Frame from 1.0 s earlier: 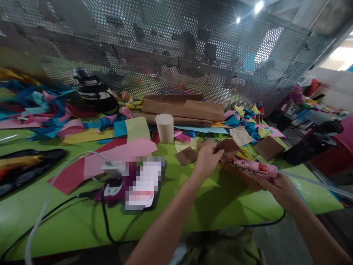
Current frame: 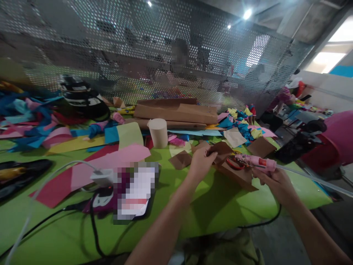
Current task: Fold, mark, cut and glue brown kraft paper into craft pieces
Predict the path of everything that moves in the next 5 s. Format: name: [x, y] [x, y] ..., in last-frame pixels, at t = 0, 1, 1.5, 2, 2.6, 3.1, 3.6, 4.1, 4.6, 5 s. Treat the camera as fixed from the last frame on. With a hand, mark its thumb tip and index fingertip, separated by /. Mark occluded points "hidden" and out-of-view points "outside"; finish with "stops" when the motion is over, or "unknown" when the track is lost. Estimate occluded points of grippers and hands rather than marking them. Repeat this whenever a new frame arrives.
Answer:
pink hot glue gun: [258, 163] [261, 161] [262, 161] [269, 161] [279, 160] [298, 167] [290, 170] [297, 170] stops
small brown kraft paper piece: [221, 152] [220, 152] [220, 151] [220, 151] [219, 151] [219, 152] [219, 153] [222, 156] [225, 157] [225, 159]

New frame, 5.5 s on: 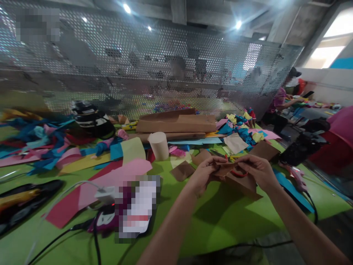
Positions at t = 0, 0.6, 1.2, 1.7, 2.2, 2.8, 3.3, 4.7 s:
left hand: [222, 167]/[224, 162] [221, 160]/[225, 162] [225, 167]/[228, 163] [227, 167]/[234, 162] [223, 169]/[231, 155] [222, 165]/[222, 161] [223, 164]/[223, 165] [221, 160]/[220, 165]
right hand: [239, 163]/[235, 162] [237, 170]/[233, 163] [234, 173]/[232, 166] [233, 170]/[232, 165] [233, 169]/[232, 165] [231, 169]/[232, 167] [232, 169]/[232, 165] [237, 167]/[235, 164]

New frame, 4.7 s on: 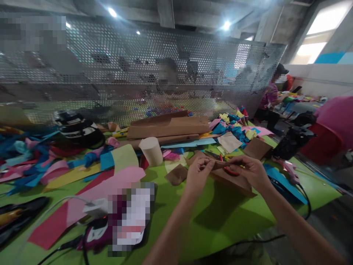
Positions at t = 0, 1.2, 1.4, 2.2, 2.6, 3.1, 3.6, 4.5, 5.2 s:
small brown kraft paper piece: [220, 164] [222, 172] [222, 174] [222, 173] stops
left hand: [214, 161]/[214, 166] [219, 166]/[218, 172] [219, 166]/[217, 174] [217, 166]/[217, 173] [217, 166]/[216, 173] [214, 164]/[215, 170] [214, 163]/[217, 168] [217, 163]/[218, 169] [220, 166]/[222, 171]
right hand: [230, 167]/[228, 163] [226, 174]/[231, 180] [225, 175]/[231, 181] [226, 177]/[231, 183] [226, 176]/[232, 183] [229, 174]/[228, 179] [228, 172]/[230, 178] [225, 171]/[227, 176] [222, 170]/[223, 172]

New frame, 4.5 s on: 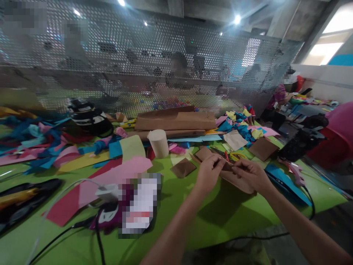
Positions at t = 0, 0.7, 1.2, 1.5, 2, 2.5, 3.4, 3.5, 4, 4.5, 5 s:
small brown kraft paper piece: [228, 167] [228, 167] [229, 166] [228, 166] [227, 166] [225, 164] [226, 164] [226, 164] [225, 161] [223, 161] [222, 159]
left hand: [224, 159]/[225, 165] [228, 162]/[229, 167] [226, 160]/[228, 164] [225, 161]/[226, 165] [224, 160]/[226, 165] [221, 157]/[223, 162] [219, 156]/[222, 161] [220, 157]/[222, 161] [219, 156]/[220, 159] [220, 157]/[220, 161] [216, 155]/[216, 159]
right hand: [232, 168]/[233, 172] [229, 166]/[229, 168] [233, 167]/[233, 168] [231, 166]/[233, 170] [230, 167]/[232, 169] [232, 165]/[231, 167] [234, 164]/[234, 167] [233, 164]/[233, 166] [230, 163]/[230, 163] [226, 161]/[226, 164] [227, 159]/[226, 163]

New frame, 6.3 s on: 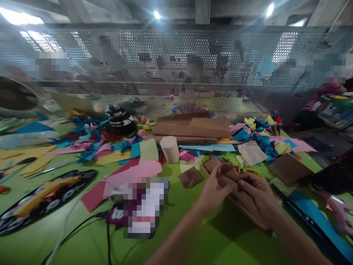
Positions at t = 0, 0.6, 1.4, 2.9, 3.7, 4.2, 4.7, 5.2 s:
small brown kraft paper piece: [228, 175] [229, 177] [231, 174] [229, 183] [236, 178] [237, 179] [237, 180] [238, 174]
left hand: [237, 183]/[230, 166] [240, 183]/[233, 175] [233, 178]/[232, 173] [221, 192]/[231, 178] [230, 177]/[228, 187] [234, 180]/[230, 187] [233, 179]/[230, 187] [232, 180]/[230, 170]
right hand: [238, 180]/[238, 183] [235, 186]/[233, 182] [234, 188]/[235, 190] [233, 196]/[229, 197] [234, 185]/[226, 180] [232, 187]/[225, 184] [232, 188]/[226, 185] [239, 181]/[238, 186]

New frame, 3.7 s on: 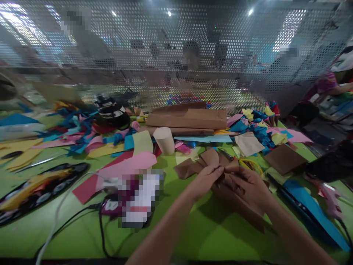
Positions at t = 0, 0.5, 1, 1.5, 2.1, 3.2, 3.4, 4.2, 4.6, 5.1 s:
left hand: [226, 167]/[224, 177] [229, 170]/[225, 177] [228, 169]/[226, 177] [227, 170]/[226, 160] [228, 175]/[227, 167] [229, 171]/[229, 176] [229, 171]/[232, 169] [224, 171]/[224, 175] stops
right hand: [230, 175]/[222, 170] [228, 177]/[221, 174] [227, 178]/[221, 175] [235, 171]/[233, 175] [237, 172]/[236, 162] [232, 174]/[227, 173] [230, 175]/[230, 180] [234, 170]/[232, 171] [237, 167]/[236, 170] [235, 169]/[235, 172]

